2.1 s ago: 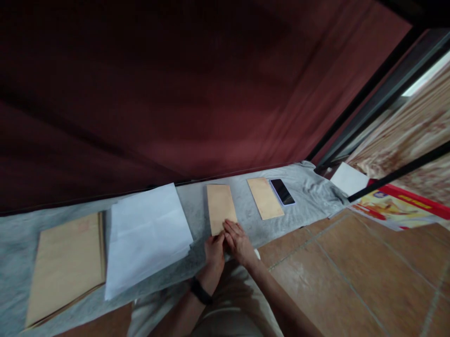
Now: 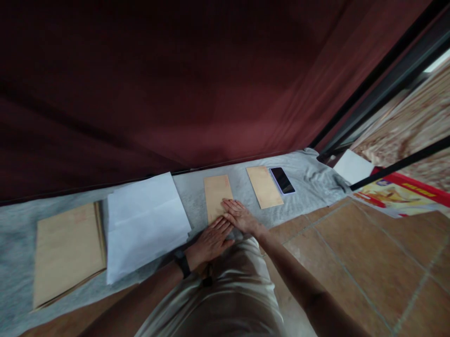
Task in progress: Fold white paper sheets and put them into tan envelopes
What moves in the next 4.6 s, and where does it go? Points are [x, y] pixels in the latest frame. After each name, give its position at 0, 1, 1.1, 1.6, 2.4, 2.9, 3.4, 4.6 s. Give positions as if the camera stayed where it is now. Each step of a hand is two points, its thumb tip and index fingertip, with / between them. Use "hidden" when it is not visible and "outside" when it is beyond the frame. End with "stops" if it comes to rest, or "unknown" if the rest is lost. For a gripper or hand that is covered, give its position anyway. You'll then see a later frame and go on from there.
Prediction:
left hand: [234, 242]/[236, 226] [235, 244]/[235, 226] [236, 245]/[235, 225] [235, 245]/[236, 223] [234, 245]/[236, 222] [234, 242]/[236, 224] [226, 246]/[225, 225] [213, 222]/[211, 212]
right hand: [225, 216]/[221, 205] [224, 219]/[216, 211] [222, 215]/[215, 206] [216, 193]/[213, 182] [212, 193]/[212, 182] [225, 209]/[222, 197] [235, 235]/[230, 218] [230, 231]/[227, 219]

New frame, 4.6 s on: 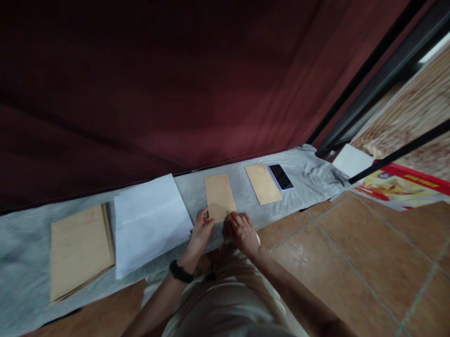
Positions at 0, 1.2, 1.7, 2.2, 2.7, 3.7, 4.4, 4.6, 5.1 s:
tan envelope: [220, 198] [229, 193] [222, 197] stops
left hand: [213, 219]/[212, 210] [225, 217]/[220, 207] [216, 220]/[214, 208] [239, 226]/[234, 210] [232, 212]/[230, 198] [227, 211]/[226, 199] [232, 242]/[228, 222] [228, 243]/[224, 223] [231, 245]/[227, 223]

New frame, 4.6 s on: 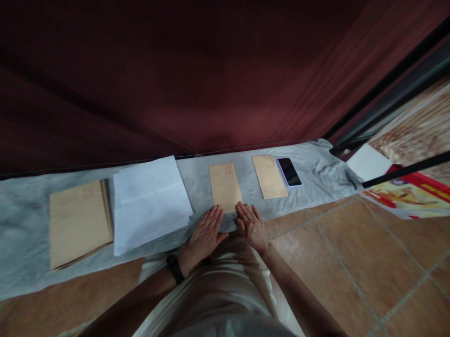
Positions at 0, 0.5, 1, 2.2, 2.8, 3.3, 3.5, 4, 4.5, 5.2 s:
tan envelope: [225, 187] [225, 187] [224, 189] [231, 181] [225, 184] [270, 173] stops
left hand: [227, 233]/[224, 213] [230, 236]/[228, 213] [229, 237]/[227, 214] [218, 214]/[214, 201] [234, 207]/[231, 201] [266, 194]/[261, 191] [267, 191]/[261, 188] [262, 191]/[260, 188] unknown
right hand: [239, 220]/[236, 206] [232, 224]/[229, 209] [241, 218]/[239, 205] [246, 199]/[244, 199] [244, 212]/[244, 201] [285, 189]/[281, 194] [285, 188]/[283, 191] stops

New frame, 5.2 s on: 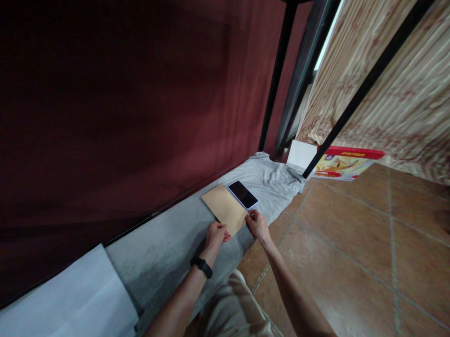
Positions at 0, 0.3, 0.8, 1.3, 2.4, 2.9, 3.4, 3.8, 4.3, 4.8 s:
white paper sheet: [79, 300] [79, 300] [79, 300] outside outside outside [46, 310] [96, 321] [154, 280] [153, 271]
left hand: [228, 226]/[226, 227] [228, 225]/[227, 226] [227, 231]/[224, 232] [147, 336]/[140, 312] outside [50, 332]/[76, 316] [77, 307]/[97, 285] [93, 306]/[122, 282] [144, 319]/[172, 287] [146, 313]/[169, 280]
right hand: [248, 216]/[246, 216] [248, 216]/[246, 214] [249, 217]/[250, 211] [210, 261]/[207, 254] [152, 277]/[159, 275] [172, 271]/[180, 270] [186, 257]/[174, 241] [189, 241]/[182, 239] [216, 273]/[202, 266] [213, 267]/[199, 258]

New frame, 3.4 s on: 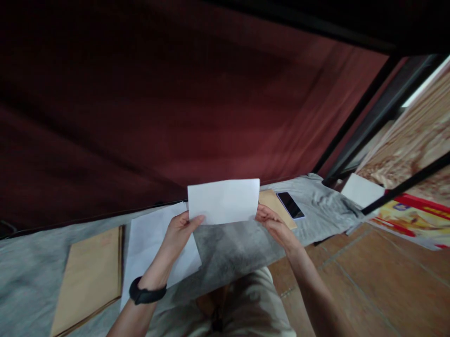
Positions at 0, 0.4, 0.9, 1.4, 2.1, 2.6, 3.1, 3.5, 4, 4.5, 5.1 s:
white paper sheet: [224, 201] [241, 218] [236, 227] [235, 222] [235, 221] [235, 222] [236, 221] [233, 227] [232, 219] [230, 216] [229, 214]
left hand: [206, 216]/[207, 212] [204, 222]/[222, 216] [203, 257]/[223, 247] [205, 254]/[223, 241] [250, 228]/[250, 217] [221, 217]/[217, 207] [225, 261]/[232, 245] [216, 268]/[227, 259] [217, 248]/[217, 250] [212, 233]/[211, 241] [212, 227]/[209, 233]
right hand: [258, 221]/[250, 208] [262, 211]/[256, 209] [257, 255]/[247, 243] [255, 249]/[246, 236] [261, 253]/[246, 240] [261, 252]/[246, 240] [258, 248]/[248, 241] [259, 251]/[249, 244] [255, 239]/[252, 239] [252, 226]/[254, 229] [249, 221]/[253, 223]

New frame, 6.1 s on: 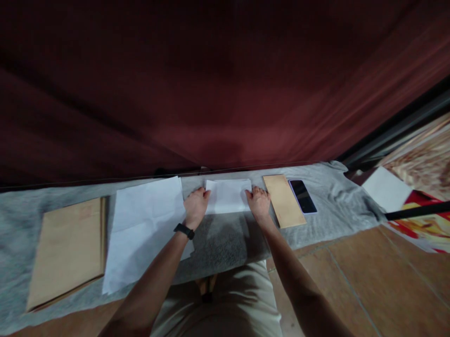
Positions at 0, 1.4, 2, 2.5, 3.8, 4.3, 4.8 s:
left hand: [208, 192]/[205, 196] [231, 196]/[230, 185] [221, 195]/[218, 183] [214, 195]/[208, 184] [225, 200]/[222, 188] [218, 202]/[214, 189] [216, 202]/[210, 190]
right hand: [247, 192]/[253, 193] [235, 194]/[233, 186] [233, 195]/[236, 183] [242, 194]/[247, 184] [247, 200]/[251, 190] [246, 200]/[250, 189] [235, 203]/[239, 191]

